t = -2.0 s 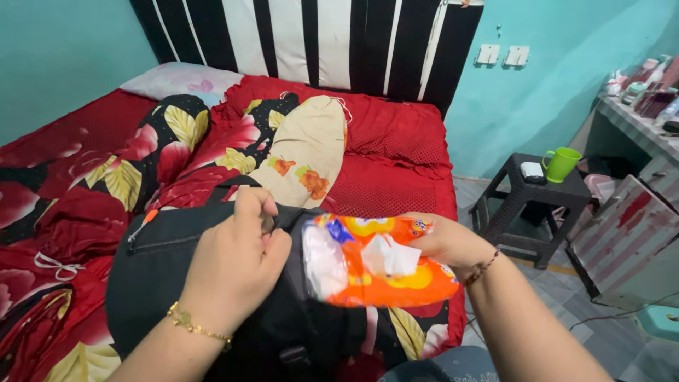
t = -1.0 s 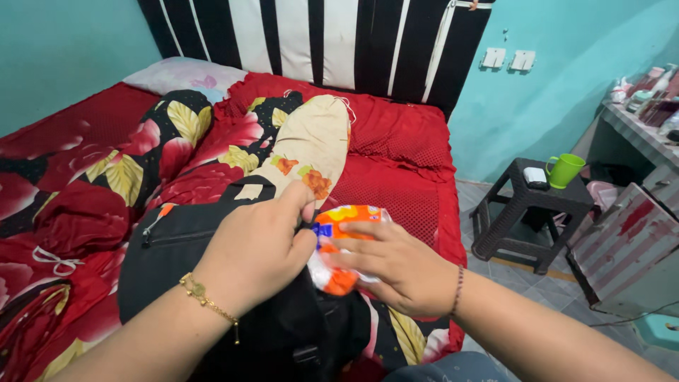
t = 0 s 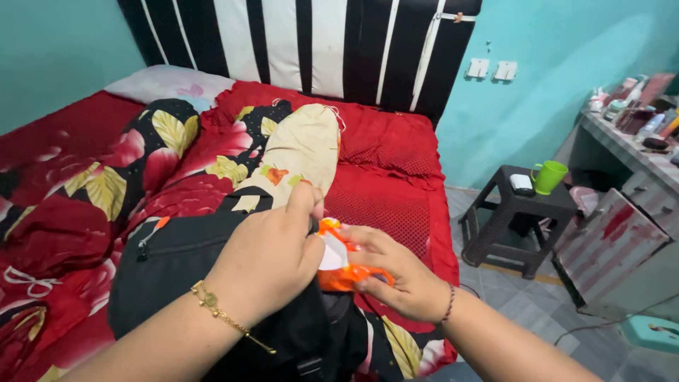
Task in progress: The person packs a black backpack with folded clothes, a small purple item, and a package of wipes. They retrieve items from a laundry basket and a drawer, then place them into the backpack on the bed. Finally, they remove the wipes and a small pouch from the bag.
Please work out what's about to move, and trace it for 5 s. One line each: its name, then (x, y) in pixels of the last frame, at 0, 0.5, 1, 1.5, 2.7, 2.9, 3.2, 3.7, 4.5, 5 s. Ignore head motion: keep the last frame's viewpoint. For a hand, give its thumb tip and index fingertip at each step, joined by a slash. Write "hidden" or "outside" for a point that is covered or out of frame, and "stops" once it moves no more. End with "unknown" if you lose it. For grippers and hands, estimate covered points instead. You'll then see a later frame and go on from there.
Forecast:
black backpack: (249, 308) (246, 306) (244, 304) (271, 305) (282, 303) (292, 285) (283, 225) (298, 236) (285, 233) (289, 233)
left hand: (315, 236)/(311, 210) (317, 221)/(319, 188) (328, 230)/(321, 204) (308, 223)/(298, 183) (190, 282)/(197, 254) (210, 276)/(209, 245) (221, 274)/(169, 233) (280, 248)/(201, 212) (269, 202)/(258, 174) (275, 198)/(264, 168)
right hand: (354, 289)/(335, 260) (297, 272)/(272, 262) (357, 292)/(338, 258) (366, 270)/(362, 227) (370, 288)/(358, 272) (389, 263)/(368, 254) (375, 168)/(354, 169) (365, 178)/(349, 185) (315, 314)/(309, 274) (365, 330)/(371, 289)

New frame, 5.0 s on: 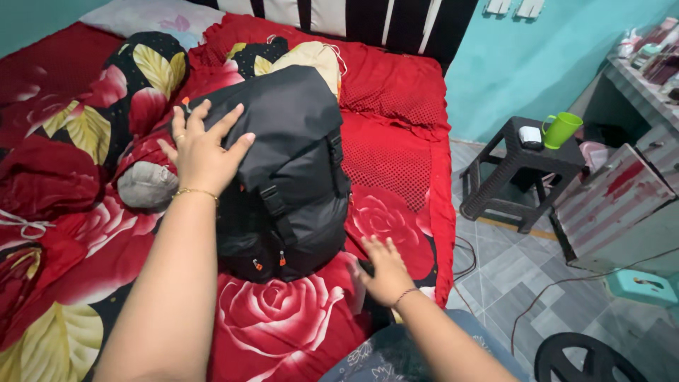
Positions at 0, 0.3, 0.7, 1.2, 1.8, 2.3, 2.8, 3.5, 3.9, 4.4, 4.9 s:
black backpack: (276, 175) (281, 179) (282, 181) (285, 184) (288, 183) (293, 182) (290, 176) (293, 177) (291, 180) (287, 188) (282, 204)
left hand: (260, 136)/(247, 102) (268, 143)/(257, 110) (261, 147)/(250, 114) (261, 148)/(252, 117) (264, 149)/(255, 118) (268, 150)/(257, 118) (269, 148)/(259, 116) (282, 151)/(269, 116) (266, 203)/(262, 125) (212, 88)/(207, 92) (207, 145)/(217, 161)
right hand: (355, 274)/(363, 235) (363, 233)/(373, 216) (339, 166)/(357, 151) (336, 160)/(347, 155) (347, 162)/(354, 160) (350, 131)/(361, 129) (274, 227)/(298, 204) (297, 209)/(308, 198) (300, 202)/(310, 189) (308, 197)/(307, 160) (310, 208)/(302, 176)

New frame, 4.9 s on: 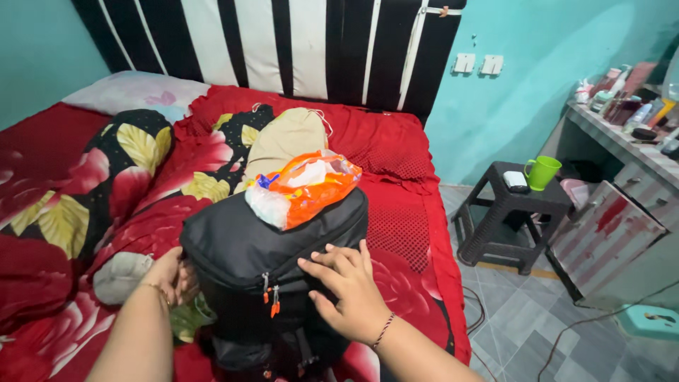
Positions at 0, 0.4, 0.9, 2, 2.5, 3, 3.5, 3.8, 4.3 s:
black backpack: (276, 276) (286, 276) (287, 294) (277, 265) stops
orange pack of wipes: (304, 189) (304, 189) (304, 189) (465, 242) (539, 294) (620, 240) outside outside outside
left hand: (196, 233)/(207, 248) (242, 240)/(214, 207) (218, 288)/(189, 258) (404, 251)/(394, 219) (445, 254)/(446, 244) (528, 267)/(516, 259) (639, 161)/(623, 162) outside/(666, 116) (627, 134)/(608, 148)
right hand: (314, 297)/(303, 263) (315, 296)/(308, 266) (370, 246)/(359, 231) (518, 248)/(470, 229) (558, 296)/(536, 288) (612, 283)/(586, 274) outside outside outside

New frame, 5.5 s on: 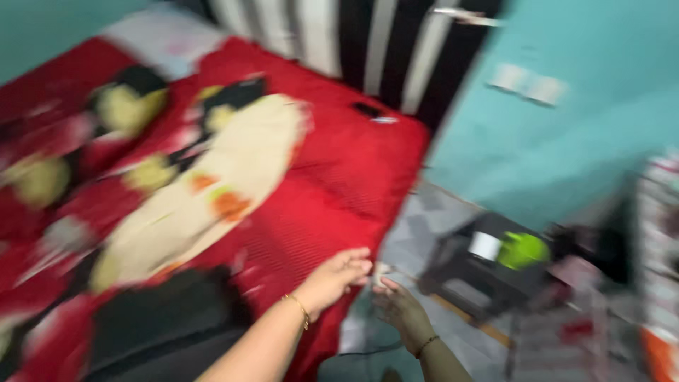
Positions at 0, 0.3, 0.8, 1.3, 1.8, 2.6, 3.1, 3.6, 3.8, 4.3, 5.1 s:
black backpack: (164, 329) outside outside (129, 320) (93, 325) outside outside outside outside outside outside
left hand: (362, 270)/(364, 257) (121, 352)/(108, 329) outside (108, 326)/(65, 345) (29, 355)/(42, 369) outside outside outside outside outside outside
right hand: (387, 288)/(381, 277) outside/(204, 359) (196, 376)/(209, 353) (224, 291)/(249, 287) (183, 297)/(186, 294) outside outside outside outside outside/(12, 371) outside

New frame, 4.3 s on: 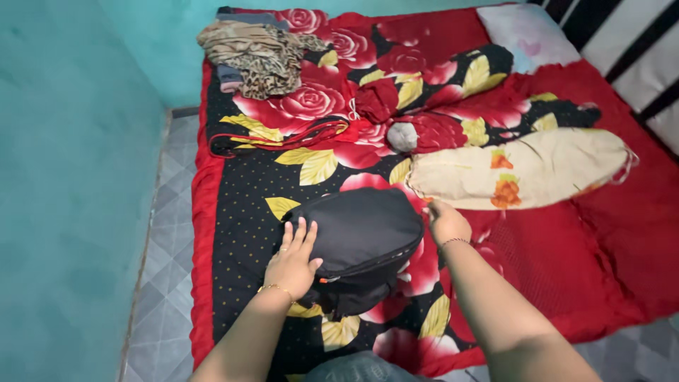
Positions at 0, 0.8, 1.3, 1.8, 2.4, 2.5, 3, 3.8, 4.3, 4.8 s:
black backpack: (352, 246) (350, 249) (348, 252) (347, 258) (349, 259) (350, 260) (352, 243) (353, 235) (351, 242) (361, 243)
left hand: (319, 262)/(313, 224) (329, 269)/(309, 276) (337, 286)/(335, 296) (278, 247)/(274, 252) (332, 269)/(291, 251) (345, 274)/(296, 254) (330, 262)/(291, 237) (329, 266)/(292, 238) (322, 266)/(290, 238) (317, 243)/(292, 227)
right hand: (422, 204)/(425, 203) (346, 254)/(340, 216) (348, 262)/(343, 221) (346, 270)/(342, 230) (377, 252)/(345, 230) (373, 231)/(354, 221) (340, 162)/(338, 156) (304, 228)/(298, 190) (360, 184)/(367, 181) (407, 195)/(396, 205)

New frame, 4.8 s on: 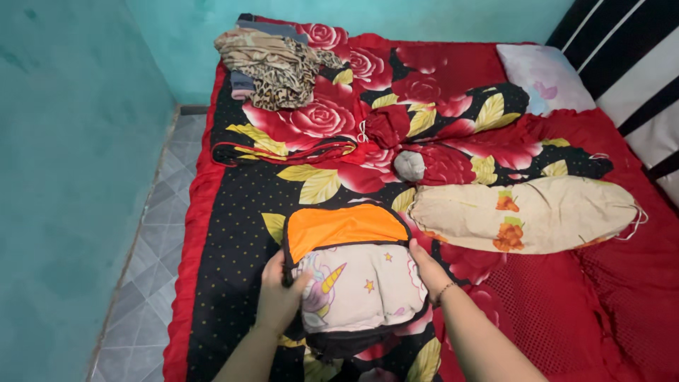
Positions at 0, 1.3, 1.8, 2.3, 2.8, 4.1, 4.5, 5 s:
black backpack: (355, 281) (352, 297) (350, 295) (329, 293) (331, 304) (414, 165) (409, 164) (421, 172)
left hand: (309, 276)/(285, 256) (289, 284)/(277, 283) (284, 260)/(277, 269) (282, 240)/(267, 240) (315, 338)/(299, 340) (406, 170)/(402, 170) (398, 178)/(389, 167) (410, 183)/(405, 195)
right hand: (410, 236)/(397, 243) (420, 274)/(409, 276) (423, 287)/(421, 295) (387, 327)/(381, 326) (395, 306)/(388, 308) (433, 171)/(431, 172) (435, 177)/(435, 177) (454, 179)/(454, 180)

